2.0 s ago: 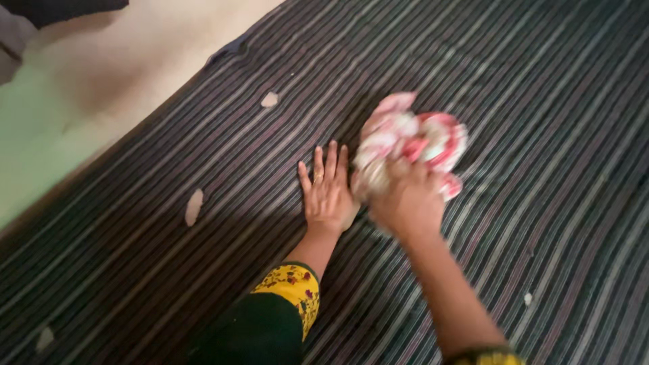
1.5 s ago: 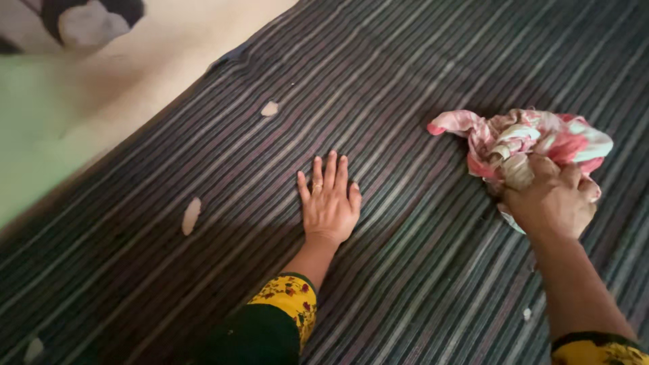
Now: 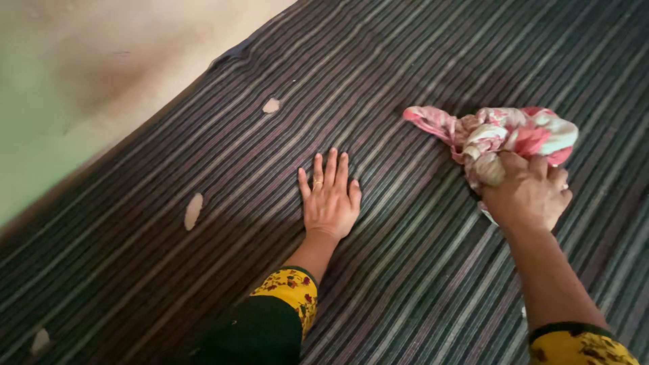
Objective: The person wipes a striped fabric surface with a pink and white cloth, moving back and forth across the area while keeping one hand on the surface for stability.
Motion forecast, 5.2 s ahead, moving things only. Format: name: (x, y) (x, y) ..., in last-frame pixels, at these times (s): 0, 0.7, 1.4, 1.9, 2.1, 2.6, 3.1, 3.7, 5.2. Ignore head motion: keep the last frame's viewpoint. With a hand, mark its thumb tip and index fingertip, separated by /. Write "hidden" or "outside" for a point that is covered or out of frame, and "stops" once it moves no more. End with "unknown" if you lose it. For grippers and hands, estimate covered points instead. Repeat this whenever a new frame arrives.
pink and white cloth: (507, 145) (489, 158) (422, 159) (434, 166) (389, 173) (458, 163) (442, 176) (441, 173) (541, 119)
left hand: (353, 182)/(341, 153) (355, 184)/(343, 155) (355, 184)/(341, 155) (356, 189)/(342, 154) (358, 192)/(345, 157) (356, 183)/(342, 154) (357, 184)/(343, 155) (367, 180)/(356, 144) (418, 129)/(402, 102)
right hand: (473, 184)/(498, 157) (463, 201)/(489, 170) (417, 212)/(427, 181) (397, 223)/(428, 181) (371, 226)/(380, 191) (410, 202)/(449, 168) (485, 184)/(521, 173) (395, 212)/(419, 168) (510, 145)/(545, 121)

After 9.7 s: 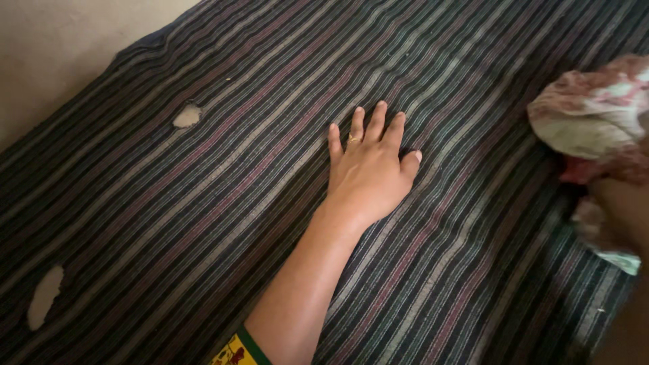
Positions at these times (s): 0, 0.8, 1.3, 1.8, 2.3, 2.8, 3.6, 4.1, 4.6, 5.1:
pink and white cloth: hidden (602, 134) (470, 117) (488, 199) outside outside outside (412, 295) outside (413, 292)
left hand: (415, 152)/(396, 112) (416, 153)/(396, 112) (413, 150)/(387, 104) (420, 231)/(396, 172) outside (338, 351)/(293, 290) (347, 296)/(315, 238) (340, 314)/(327, 239) (345, 287)/(317, 230) (351, 317)/(323, 234)

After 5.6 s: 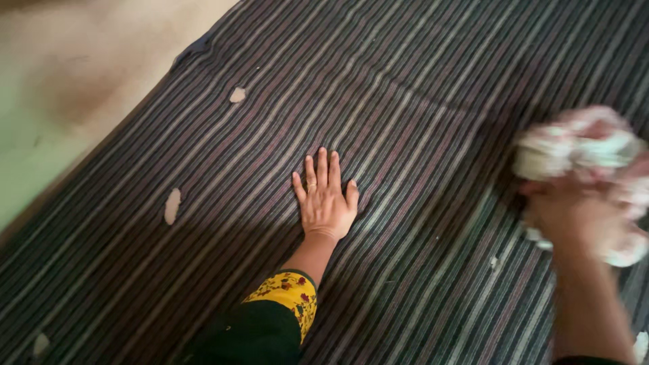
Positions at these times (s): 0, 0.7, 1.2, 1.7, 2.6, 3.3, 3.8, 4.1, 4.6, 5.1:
pink and white cloth: (477, 172) (597, 171) (381, 183) (617, 193) hidden (512, 168) (423, 185) (423, 184) (462, 172) (483, 141)
left hand: (351, 183)/(331, 153) (351, 183)/(331, 153) (351, 198)/(337, 158) (351, 183)/(331, 154) stops

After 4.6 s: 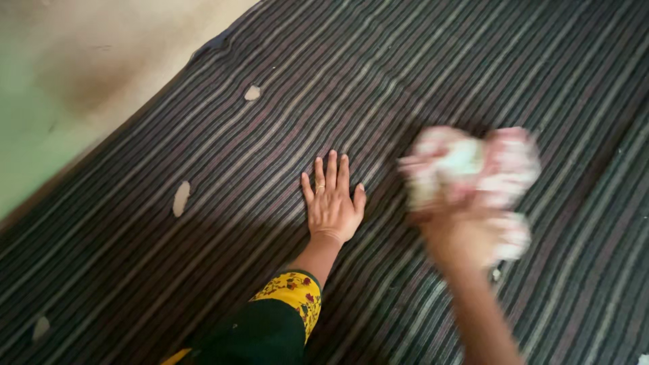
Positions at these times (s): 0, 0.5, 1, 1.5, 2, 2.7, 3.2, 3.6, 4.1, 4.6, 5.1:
pink and white cloth: (471, 180) (492, 151) (427, 212) (442, 119) (395, 203) (418, 159) (433, 150) (447, 133) (471, 253) (484, 171) (476, 266)
left hand: (360, 186)/(342, 154) (360, 185)/(342, 154) (359, 186)/(343, 154) (361, 185)/(343, 153) (357, 185)/(344, 147) (362, 183)/(343, 152) (368, 183)/(353, 148) (376, 184)/(368, 148) (415, 213)/(402, 172) (403, 258)/(381, 194) (398, 306)/(383, 238)
right hand: (421, 216)/(454, 181) (467, 194)/(485, 159) (396, 250)/(404, 212) (418, 142)/(428, 118) (368, 249)/(375, 214) (396, 198)/(401, 164) (412, 173)/(420, 149) (423, 162)/(433, 135) (433, 290)/(445, 260) (435, 193)/(452, 166) (413, 338)/(435, 256)

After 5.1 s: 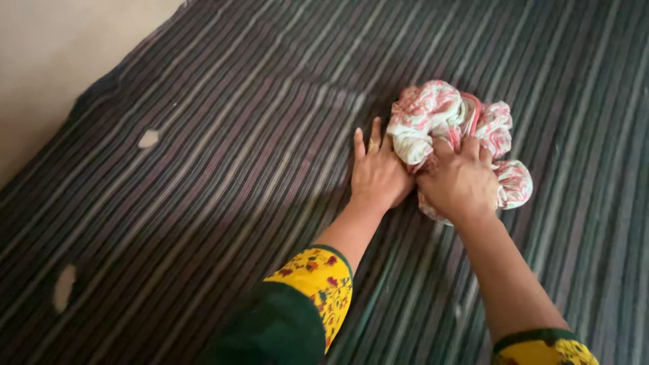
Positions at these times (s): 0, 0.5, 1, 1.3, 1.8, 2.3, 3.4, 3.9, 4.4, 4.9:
pink and white cloth: (456, 140) (467, 152) (479, 132) (516, 137) (546, 136) (447, 127) (533, 91) outside (434, 82) (437, 88)
left hand: (416, 161)/(406, 128) (406, 171)/(396, 137) (406, 162)/(396, 129) (407, 160)/(395, 125) (405, 159)/(390, 123) (395, 168)/(382, 134) (422, 136)/(405, 98) (451, 18)/outside (411, 85)/(404, 70) (438, 120)/(446, 66)
right hand: (426, 173)/(437, 136) (430, 172)/(449, 141) (447, 197)/(473, 142) (472, 183)/(500, 141) (515, 179)/(515, 156) (434, 181)/(438, 140) (521, 122)/(536, 108) (471, 18)/(493, 1) (426, 88)/(421, 73) (426, 146)/(453, 106)

